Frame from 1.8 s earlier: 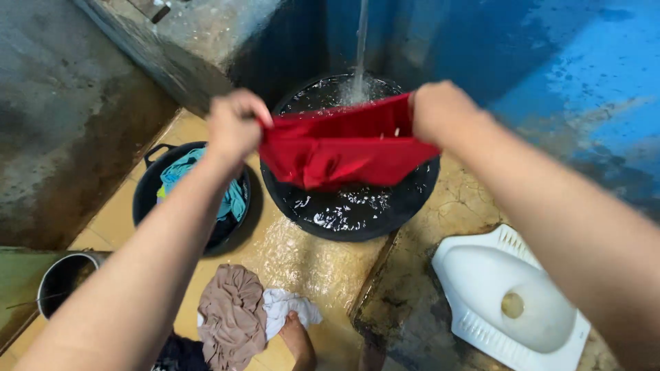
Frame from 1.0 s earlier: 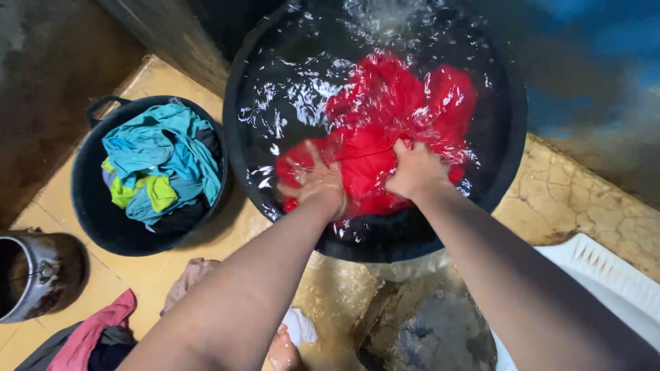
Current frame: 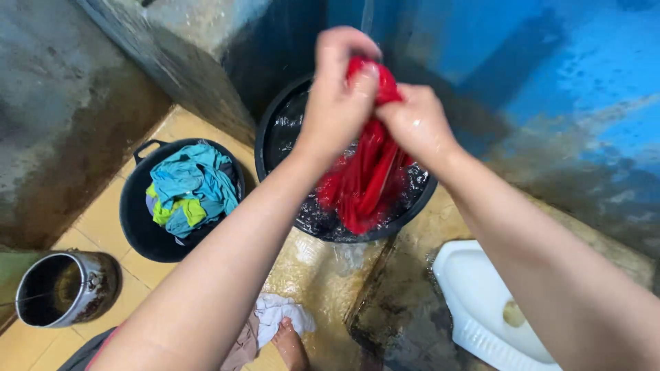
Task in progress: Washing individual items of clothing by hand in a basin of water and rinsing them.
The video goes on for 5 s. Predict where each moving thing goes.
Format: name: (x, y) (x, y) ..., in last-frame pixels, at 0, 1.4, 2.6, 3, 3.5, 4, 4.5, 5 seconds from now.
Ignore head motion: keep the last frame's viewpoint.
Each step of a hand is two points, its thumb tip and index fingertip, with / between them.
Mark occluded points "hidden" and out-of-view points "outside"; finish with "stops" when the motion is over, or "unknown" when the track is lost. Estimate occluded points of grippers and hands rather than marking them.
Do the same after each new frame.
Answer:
red garment: (366, 155) (409, 203) (376, 190) (366, 186) (371, 174) (374, 214) (219, 190) (199, 232)
left hand: (367, 80)/(363, 54) (405, 194)/(407, 169) (329, 148)/(353, 139) (383, 152)/(406, 169) (389, 151)/(385, 154) (375, 185)/(368, 178) (174, 192)/(183, 181) (125, 237)/(126, 230)
right hand: (372, 108)/(371, 110) (409, 176)/(376, 183) (421, 177)/(374, 178) (392, 186)/(384, 176) (333, 228)/(332, 220) (320, 257)/(316, 250) (228, 240)/(206, 224) (206, 223)/(187, 201)

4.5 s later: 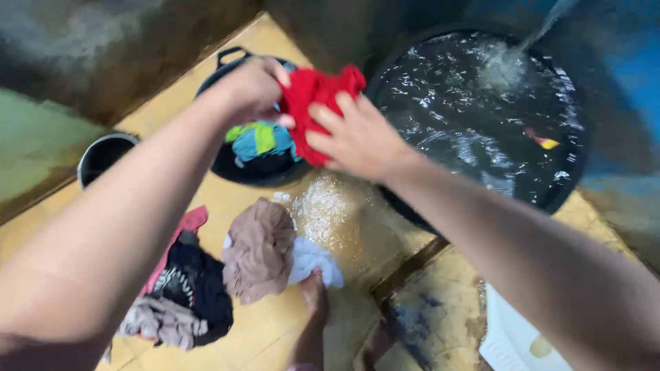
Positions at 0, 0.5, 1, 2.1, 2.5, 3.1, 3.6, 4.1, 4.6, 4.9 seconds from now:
red garment: (318, 108) (278, 139) stops
beige garment: (259, 249) (259, 249) (259, 249) (257, 250) (242, 253) (391, 194) (532, 120) (485, 122) (501, 127) (496, 135)
left hand: (280, 95)/(293, 85) (209, 128)/(212, 122) (237, 227)/(239, 220) (263, 289)/(265, 288) (268, 281)/(234, 280) (304, 184)/(313, 187) (506, 79)/(526, 38) (438, 218)/(434, 160) (427, 187)/(431, 148) (427, 172)/(425, 150)
right hand: (328, 162)/(316, 137) (297, 138)/(286, 109) (321, 188)/(312, 169) (268, 233)/(266, 231) (238, 214)/(232, 231) (467, 80)/(434, 95) (610, 111)/(647, 82) (452, 199)/(458, 156) (481, 197)/(480, 188) (480, 180)/(484, 170)

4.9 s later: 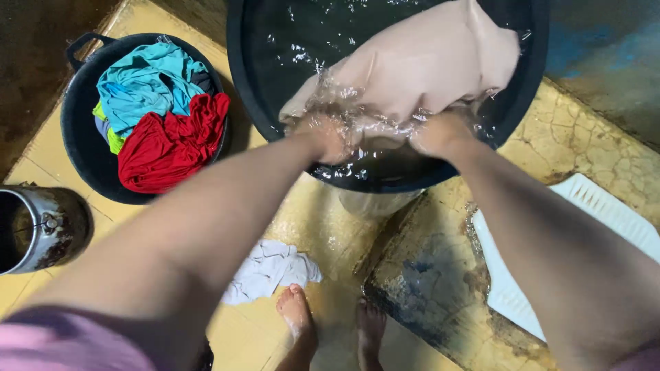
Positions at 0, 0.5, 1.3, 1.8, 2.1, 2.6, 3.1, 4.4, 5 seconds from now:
beige garment: (407, 77) (391, 37) (442, 55) (384, 84) (355, 98) (382, 73) (293, 156) (63, 151) (156, 168)
left hand: (352, 147)/(344, 121) (379, 163)/(316, 60) outside (296, 15)/(347, 23) (279, 42)/(321, 29) outside (374, 41)/(389, 77) (43, 155)/(70, 96) (128, 198)/(106, 163)
right hand: (419, 135)/(420, 121) outside (549, 23)/(445, 72) (468, 59)/(400, 77) (432, 78)/(375, 94) (464, 18)/(446, 20) (308, 151)/(311, 130) (124, 233)/(88, 209) (222, 201)/(166, 186)

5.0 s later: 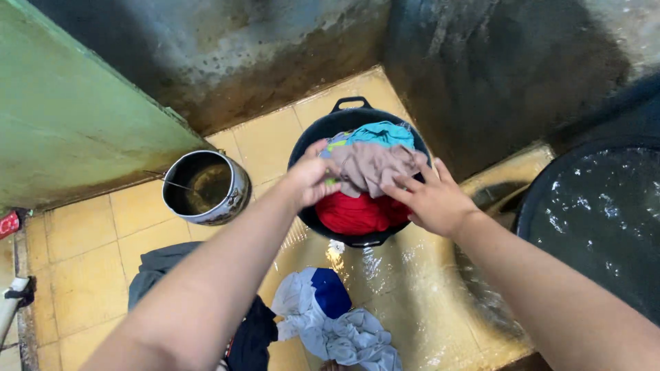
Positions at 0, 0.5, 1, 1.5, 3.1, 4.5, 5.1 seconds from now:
beige garment: (373, 168) (344, 119) stops
white garment with blue band: (330, 317) (330, 317) (330, 317) (339, 288) outside outside outside
left hand: (338, 175)/(332, 143) (342, 251)/(343, 241) (336, 297)/(315, 293) (338, 276)/(318, 277) outside (595, 118)/(620, 113) (560, 204)/(579, 174)
right hand: (410, 218)/(382, 185) (401, 267)/(389, 249) (384, 308)/(369, 290) (383, 305)/(375, 281) unknown

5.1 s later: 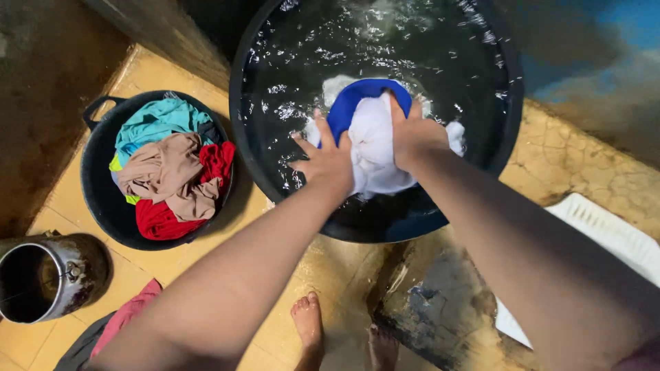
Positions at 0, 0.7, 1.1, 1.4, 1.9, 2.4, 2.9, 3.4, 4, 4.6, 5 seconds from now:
white garment with blue band: (373, 136) (378, 144) (388, 144) (420, 94) (464, 27) (458, 123) (413, 143) (374, 145) (419, 70) (376, 128) (370, 156)
left hand: (342, 169)/(346, 130) (340, 169)/(347, 153) (425, 106)/(426, 24) (332, 114)/(286, 54) (411, 115)/(378, 97) (562, 133)/(538, 75) (366, 104)/(403, 101) (333, 109)/(364, 95) (400, 23)/(446, 39) (503, 95)/(502, 129) (432, 123)/(461, 161)
right hand: (406, 142)/(397, 91) (427, 142)/(424, 139) (377, 129)/(382, 91) outside outside (558, 120)/(464, 156) (515, 159)/(457, 150) (491, 169)/(421, 179) (611, 15)/(585, 16) (495, 212)/(499, 197) (394, 200)/(390, 173)

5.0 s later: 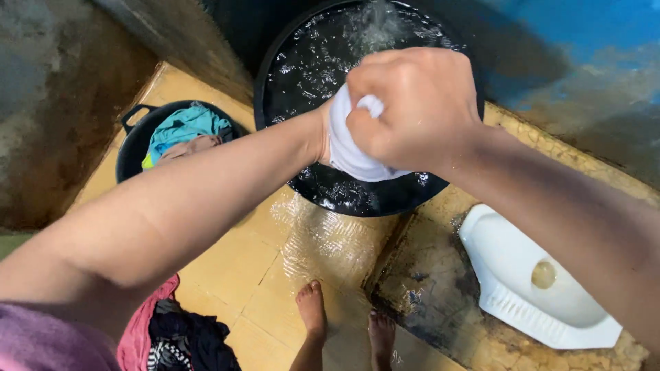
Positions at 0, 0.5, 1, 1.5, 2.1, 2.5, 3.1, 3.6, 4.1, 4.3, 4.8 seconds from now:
white garment with blue band: (361, 139) (303, 118) (226, 123) (221, 150) stops
pile of pink, gray and dark clothes: (170, 332) (170, 332) (170, 332) (170, 332) (170, 332) (170, 332) (170, 332) (159, 346) (252, 264) (285, 241) (300, 212)
left hand: (392, 94)/(410, 117) (210, 129)/(243, 120) (125, 123)/(161, 129) (184, 223)/(192, 224) (186, 304)/(191, 305) (204, 363)/(213, 362) outside (208, 330)/(206, 344) (263, 262)/(252, 267) (287, 237)/(274, 239) (323, 203)/(311, 206)
right hand: (362, 112)/(360, 102) (320, 79)/(303, 83) (205, 94)/(192, 108) (239, 146)/(250, 145) (170, 216)/(181, 205) (187, 309)/(188, 293) (180, 319)/(179, 272) (204, 296)/(198, 274) (288, 237)/(289, 216) (319, 219)/(324, 196) (349, 177)/(352, 169)

